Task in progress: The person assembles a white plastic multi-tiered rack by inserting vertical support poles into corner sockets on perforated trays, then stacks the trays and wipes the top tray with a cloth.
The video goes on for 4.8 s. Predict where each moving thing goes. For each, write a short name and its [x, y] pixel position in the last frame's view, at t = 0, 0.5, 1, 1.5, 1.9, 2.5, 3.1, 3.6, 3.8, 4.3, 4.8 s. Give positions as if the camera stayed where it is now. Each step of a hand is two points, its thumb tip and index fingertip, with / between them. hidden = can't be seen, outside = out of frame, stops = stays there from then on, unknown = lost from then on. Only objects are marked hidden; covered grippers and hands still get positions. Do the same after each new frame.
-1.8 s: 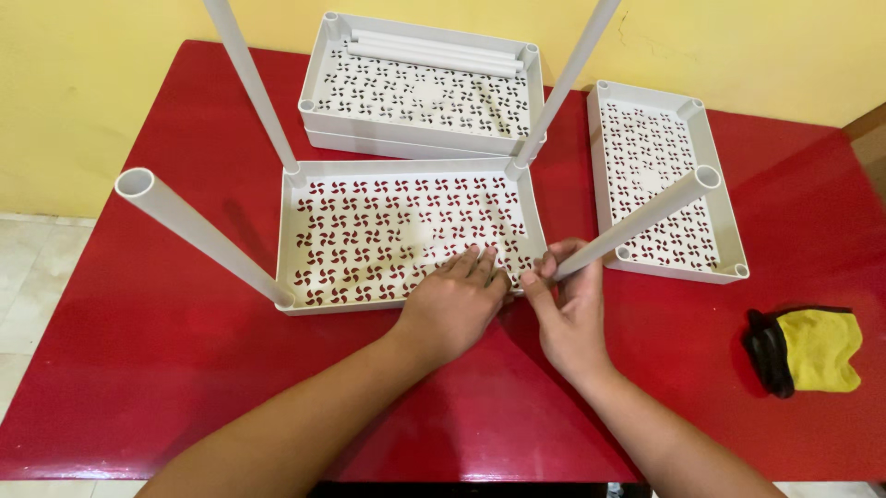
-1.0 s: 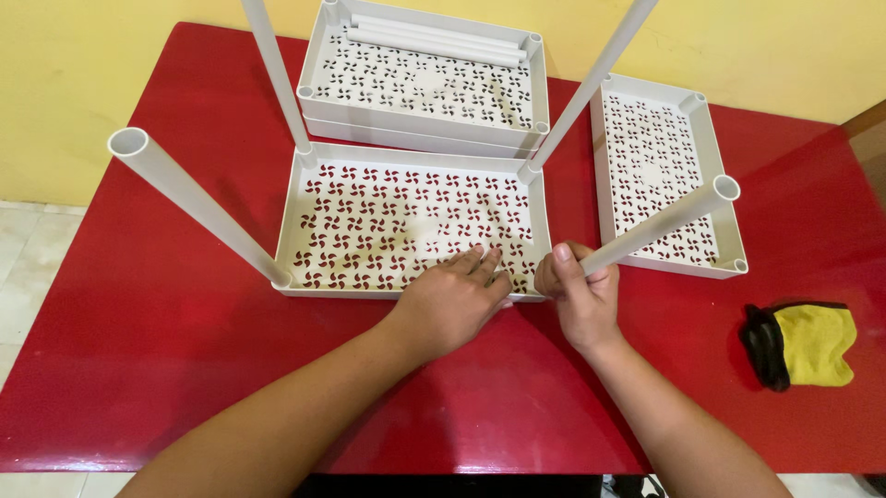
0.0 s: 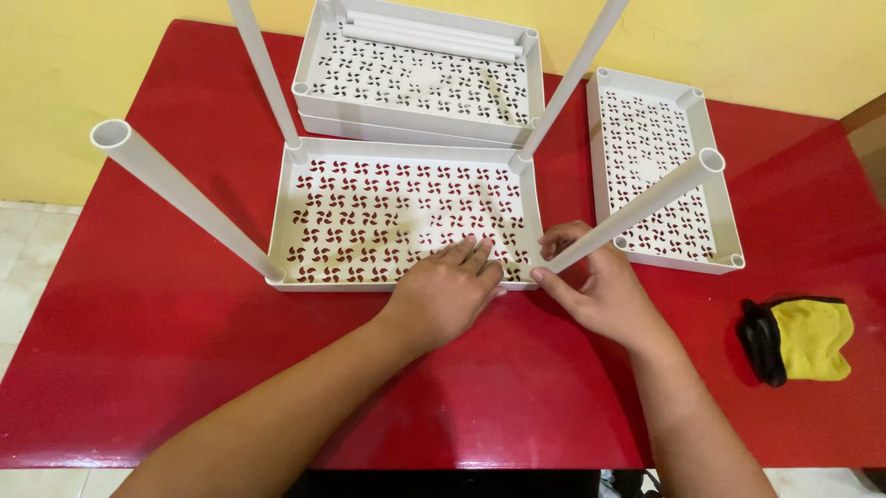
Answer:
right hand: [535, 273]/[547, 247] [530, 279]/[543, 265] [530, 278]/[542, 261] [532, 283]/[537, 274] [532, 289]/[548, 268] [536, 282]/[545, 272] [538, 285]/[539, 272] [536, 287]/[542, 273] [539, 289]/[542, 276] [543, 295]/[541, 278] [534, 296]/[552, 281]

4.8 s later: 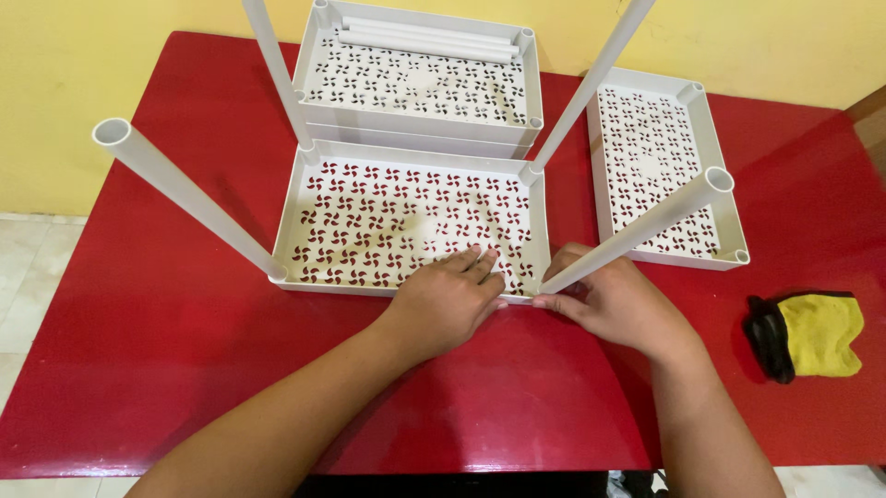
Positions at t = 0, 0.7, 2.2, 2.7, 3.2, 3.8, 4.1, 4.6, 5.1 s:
white plastic pole: [630, 235] [628, 238] [639, 241] [628, 220] [791, 143] [652, 125] [600, 107] [505, 58] [466, 62]
left hand: [503, 305]/[488, 285] [503, 307]/[487, 287] [504, 307]/[486, 285] [502, 304]/[488, 283] [498, 301]/[490, 278] [499, 294]/[489, 274] [501, 299]/[486, 270] [466, 249]/[443, 215] [463, 251]/[444, 214]
right hand: [535, 305]/[553, 290] [543, 303]/[546, 292] [542, 303]/[546, 291] [539, 298]/[553, 280] [621, 239]/[625, 224] [638, 222]/[655, 204] [612, 203]/[622, 185] [583, 110]/[582, 94] [549, 76]/[544, 57]

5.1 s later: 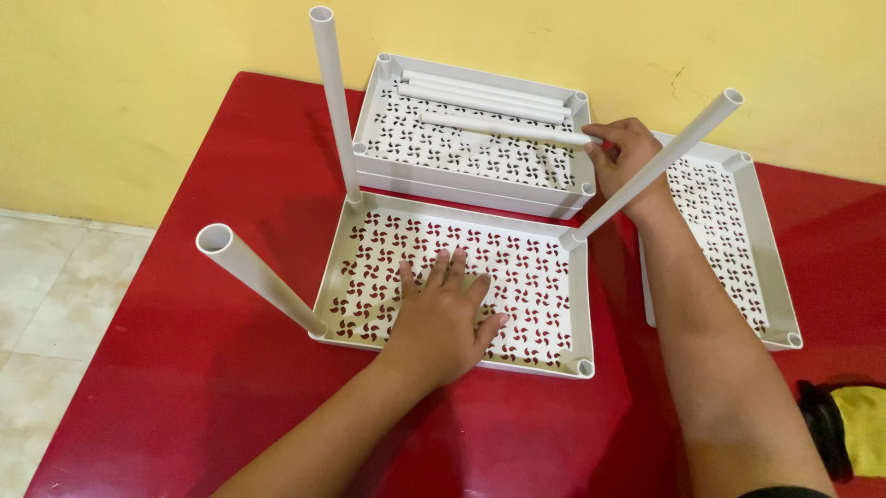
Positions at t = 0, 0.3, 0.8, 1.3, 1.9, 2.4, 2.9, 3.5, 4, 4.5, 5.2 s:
white perforated tray: [457, 285] [455, 287] [455, 284] [458, 281] [451, 329] [443, 324] [441, 323] [436, 327] [406, 343] [414, 344] [420, 348]
white plastic pole: [509, 130] [496, 108] [475, 143] hidden hidden hidden hidden hidden hidden hidden hidden
white plastic pole: [655, 167] [655, 167] [655, 167] [655, 167] [655, 167] [641, 207] [639, 209] [646, 224] [610, 231] [616, 226] [625, 228]
left hand: [499, 316]/[482, 275] [496, 316]/[478, 278] [496, 313]/[477, 279] [498, 304]/[478, 272] [496, 319]/[462, 314] [494, 340]/[492, 285] [489, 341]/[490, 284] [482, 348]/[489, 293] [508, 350]/[524, 281] [497, 342]/[510, 271] [500, 342]/[511, 272]
right hand: [589, 148]/[585, 130] [576, 139]/[577, 123] [593, 160]/[581, 145] [587, 287]/[583, 271] [557, 277]/[572, 245] [554, 263]/[576, 259] [551, 264]/[574, 262] [558, 276]/[576, 272] [532, 282]/[544, 270] stops

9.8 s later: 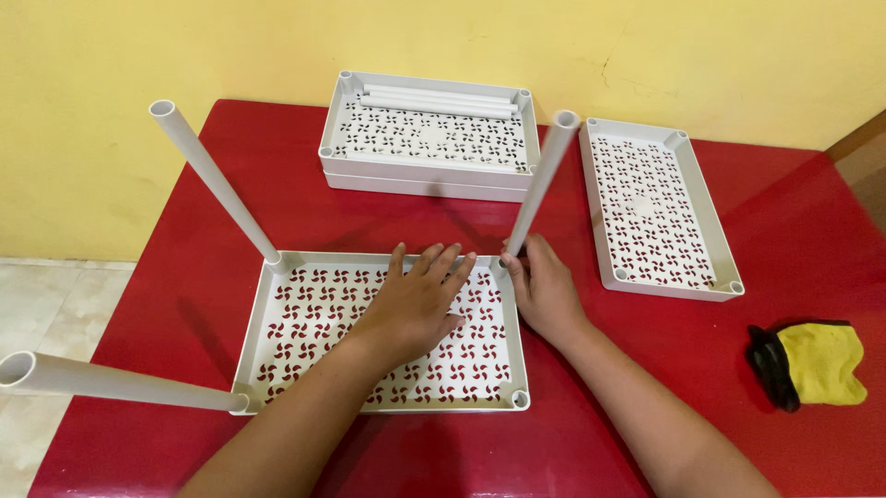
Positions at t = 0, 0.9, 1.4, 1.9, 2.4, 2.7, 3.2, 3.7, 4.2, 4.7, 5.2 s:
white perforated tray: [383, 332] [405, 303] [406, 275] [410, 264] [406, 266] [407, 267] [403, 263] [393, 256] [393, 256] [411, 255] [438, 288]
white plastic pole: [539, 188] [453, 192] [451, 136] [439, 131] [424, 141] [414, 138] stops
white plastic pole: [127, 386] [127, 386] [127, 386] [127, 386] [127, 386] [127, 386] [127, 386] [127, 386] [127, 386] [283, 262] [301, 274]
left hand: [460, 321]/[469, 254] [462, 263]/[484, 235] [464, 237]/[482, 215] [465, 232]/[484, 207] [464, 235]/[486, 208] [464, 235]/[485, 211] [459, 231]/[480, 205] [428, 226]/[447, 188] [251, 280]/[199, 257] [318, 318]/[321, 292] [325, 332]/[324, 314]
right hand: [505, 255]/[511, 244] [528, 224]/[528, 204] [521, 162]/[517, 145] [521, 151]/[513, 143] [480, 173]/[485, 160] [471, 178]/[473, 155] [540, 417]/[473, 384] [475, 368]/[432, 331] [457, 403]/[397, 362] [316, 343]/[306, 305] [266, 314]/[297, 302]

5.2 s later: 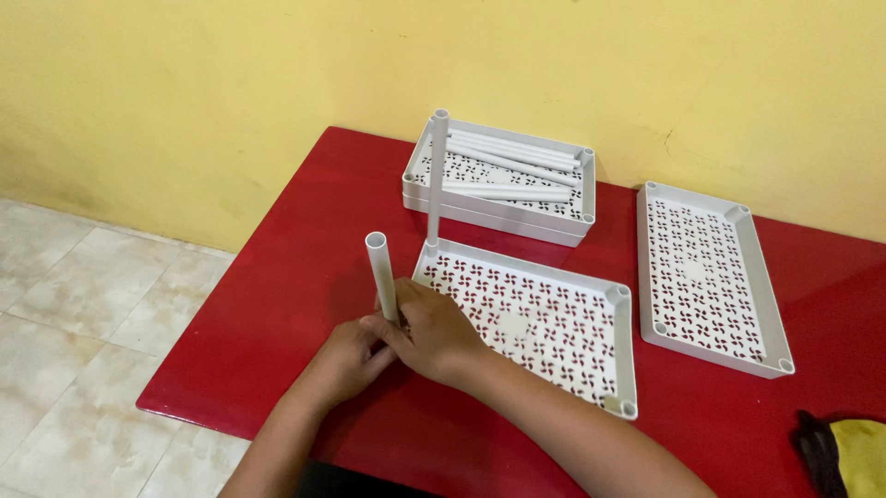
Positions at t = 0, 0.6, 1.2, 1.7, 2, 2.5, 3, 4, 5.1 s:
white plastic pole: [386, 290] [394, 295] [390, 294] [389, 291] [393, 292] [392, 289] [394, 295] [564, 136] [519, 167]
white plastic pole: [436, 178] [436, 178] [436, 178] [436, 178] [436, 178] [436, 178] [436, 178] [436, 178] [461, 158]
left hand: [398, 347]/[399, 331] [410, 349]/[401, 336] [404, 351]/[407, 324] [401, 352]/[404, 333] [405, 350]/[404, 327] [409, 351]/[407, 324] [404, 355]/[407, 322] [460, 235]/[432, 185] [466, 234]/[460, 223]
right hand: [363, 320]/[387, 315] [379, 330]/[391, 326] [384, 352]/[394, 327] [381, 350]/[398, 326] [384, 350]/[399, 331] [389, 346]/[387, 339] [394, 355]/[396, 337] [536, 217]/[545, 215] [574, 195]/[566, 177]

